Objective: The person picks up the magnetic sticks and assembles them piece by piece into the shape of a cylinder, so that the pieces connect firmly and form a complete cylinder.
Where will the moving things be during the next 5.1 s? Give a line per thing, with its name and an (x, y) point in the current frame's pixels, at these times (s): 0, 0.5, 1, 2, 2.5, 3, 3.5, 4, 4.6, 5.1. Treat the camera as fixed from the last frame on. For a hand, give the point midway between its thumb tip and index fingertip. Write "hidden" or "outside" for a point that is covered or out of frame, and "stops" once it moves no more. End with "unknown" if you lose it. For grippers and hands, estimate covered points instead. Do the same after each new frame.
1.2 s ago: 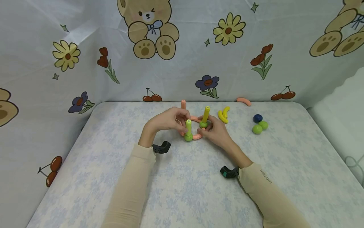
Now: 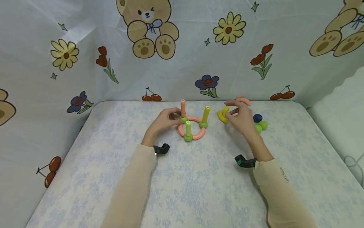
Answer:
light green straight stick: (188, 128) (188, 127) (188, 127) (195, 133) (195, 132) (195, 132) (195, 131) (201, 129) (204, 122) (204, 121)
dark blue ball: (258, 118) (256, 117) (248, 114) (213, 101) (209, 105) (209, 105) (209, 104) (205, 99) (198, 93) (198, 93)
left hand: (186, 118) (185, 119) (184, 119) (188, 124) (187, 124) (187, 124) (186, 124) (188, 128) stops
right hand: (231, 108) (260, 116) (251, 114) (216, 102) (212, 105) (211, 116) (208, 125) (209, 121) (226, 111) (259, 116)

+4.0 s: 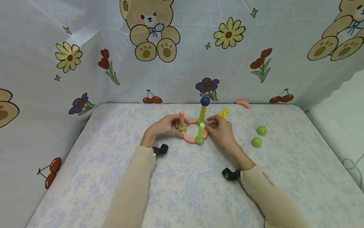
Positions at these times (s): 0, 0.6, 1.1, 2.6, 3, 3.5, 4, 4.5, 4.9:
light green straight stick: (201, 130) (204, 124) (205, 123) (207, 124) stops
dark blue ball: (205, 101) (198, 96) stops
green ball: (262, 130) (262, 130) (262, 130) (223, 107) (209, 112) stops
yellow curved stick: (221, 115) (221, 115) (221, 115) (221, 115) (221, 115) (221, 118) (220, 121) (220, 123) (218, 123)
right hand: (210, 123) (226, 113) (258, 119) (224, 106) (210, 112) (213, 109) (222, 111) (219, 124) (221, 123)

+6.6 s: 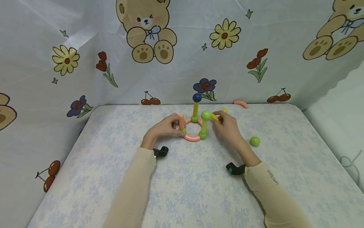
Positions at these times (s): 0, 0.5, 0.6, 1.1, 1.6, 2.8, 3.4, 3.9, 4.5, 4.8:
light green straight stick: (204, 126) (205, 126) (205, 127) (204, 127) (204, 127) (205, 121) (204, 117) (204, 116) stops
dark blue ball: (197, 98) (197, 98) (197, 98) (197, 98) (197, 98) (193, 95) (184, 99) (182, 102) stops
green ball: (206, 115) (206, 116) (206, 116) (207, 116) (206, 116) (206, 110) (206, 106) (205, 105) stops
yellow curved stick: (215, 118) (216, 108) (216, 107) (208, 102) (206, 103) (204, 99) (196, 98) (194, 99) stops
left hand: (186, 132) (186, 132) (186, 132) (186, 132) (186, 132) (186, 131) (183, 117) (187, 120) stops
right hand: (216, 116) (218, 107) (218, 106) (211, 102) (210, 102) (205, 127) (203, 124) (201, 124) (203, 122) (220, 120)

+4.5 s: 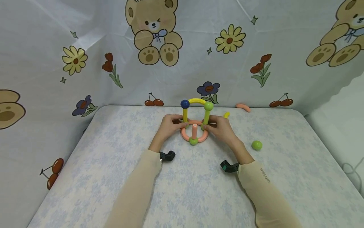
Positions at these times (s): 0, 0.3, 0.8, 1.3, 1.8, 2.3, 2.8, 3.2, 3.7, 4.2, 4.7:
green ball: (257, 145) (256, 145) (256, 145) (249, 137) (225, 120) (201, 120) (198, 123) stops
yellow curved stick: (226, 115) (226, 115) (226, 115) (226, 115) (226, 115) (226, 115) (226, 115) (226, 115) (226, 115) (226, 121) (229, 124)
right hand: (206, 124) (223, 123) (257, 141) (250, 137) (227, 121) (203, 121) (200, 124) (215, 108) (223, 112) (224, 121) (230, 125)

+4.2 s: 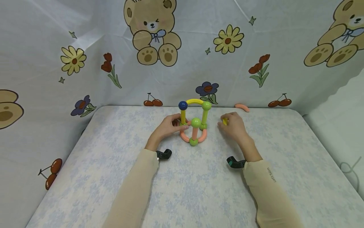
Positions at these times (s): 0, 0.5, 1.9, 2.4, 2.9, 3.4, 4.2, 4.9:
light green straight stick: (205, 117) (205, 117) (204, 113) (204, 113) (203, 111) (197, 107) stops
green ball: (207, 106) (207, 106) (206, 106) (206, 105) (205, 102) (197, 95) stops
green ball: (196, 122) (196, 123) (197, 122) (197, 122) (201, 120) (208, 110) (209, 110) (211, 110)
yellow curved stick: (196, 101) (195, 101) (195, 101) (194, 100) (193, 99) (186, 97) (187, 97) (189, 98)
yellow curved stick: (225, 121) (227, 124) (208, 115) (208, 115) (209, 111) (207, 99) stops
right hand: (223, 121) (229, 125) (214, 111) (207, 132) (199, 141) (205, 129) (207, 129) (209, 130)

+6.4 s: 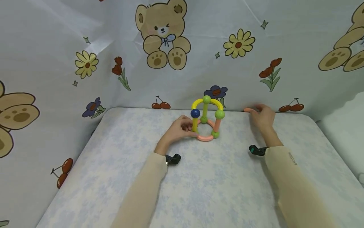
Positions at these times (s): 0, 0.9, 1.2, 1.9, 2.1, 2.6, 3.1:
dark blue ball: (195, 113) (197, 115) (200, 116) stops
pink curved stick: (250, 110) (242, 124) (235, 130) (223, 125) (221, 124) (217, 122) (217, 121)
left hand: (199, 130) (200, 133) (201, 136) stops
right hand: (256, 107) (246, 124) (237, 130) (226, 125) (223, 122) (219, 120) (218, 119)

